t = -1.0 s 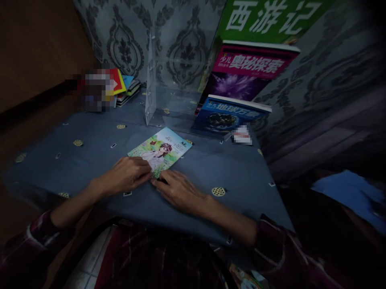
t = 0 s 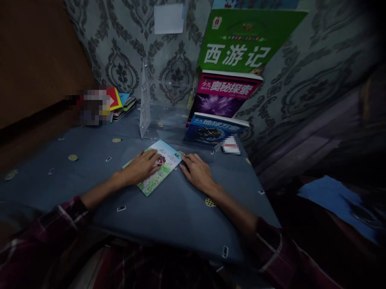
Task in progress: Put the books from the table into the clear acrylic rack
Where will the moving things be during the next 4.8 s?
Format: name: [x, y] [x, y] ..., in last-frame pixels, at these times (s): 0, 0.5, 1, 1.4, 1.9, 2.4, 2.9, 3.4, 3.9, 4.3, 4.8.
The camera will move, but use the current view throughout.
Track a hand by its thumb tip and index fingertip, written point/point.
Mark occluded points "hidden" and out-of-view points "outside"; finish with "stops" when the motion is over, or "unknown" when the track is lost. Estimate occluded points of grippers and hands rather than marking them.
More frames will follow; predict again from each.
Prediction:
light blue and green book with a girl on the cover: [154, 166] [151, 165] [151, 165] [150, 165] [153, 167] [163, 173] [170, 170] [180, 172] [199, 164] [207, 151] [209, 139]
left hand: [160, 167]/[162, 158] [168, 156]/[171, 148] [162, 167]/[168, 158] [138, 159]/[142, 152] [143, 156]/[138, 157] [159, 160]/[150, 163] [162, 159]/[164, 153] [171, 160]/[172, 156] [187, 153]/[187, 149] [196, 143]/[193, 139] [200, 134]/[194, 129]
right hand: [181, 164]/[179, 159] [181, 170]/[176, 164] [181, 170]/[177, 165] [165, 179]/[161, 172] [158, 195]/[151, 187] [174, 183]/[168, 177] [185, 170]/[190, 156] [197, 166]/[194, 167] [216, 157]/[214, 159] [227, 144]/[223, 147] [229, 134]/[223, 136]

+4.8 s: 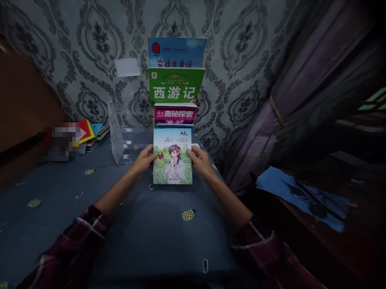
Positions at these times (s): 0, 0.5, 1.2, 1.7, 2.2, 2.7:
light blue and green book with a girl on the cover: [173, 156] [172, 138] [174, 133] [176, 139] [175, 144] [175, 144]
right hand: [184, 150]/[183, 151] [184, 135]/[181, 133] [188, 131]/[185, 127] [187, 137]/[193, 130] [187, 142]/[191, 137] [189, 142]/[188, 140]

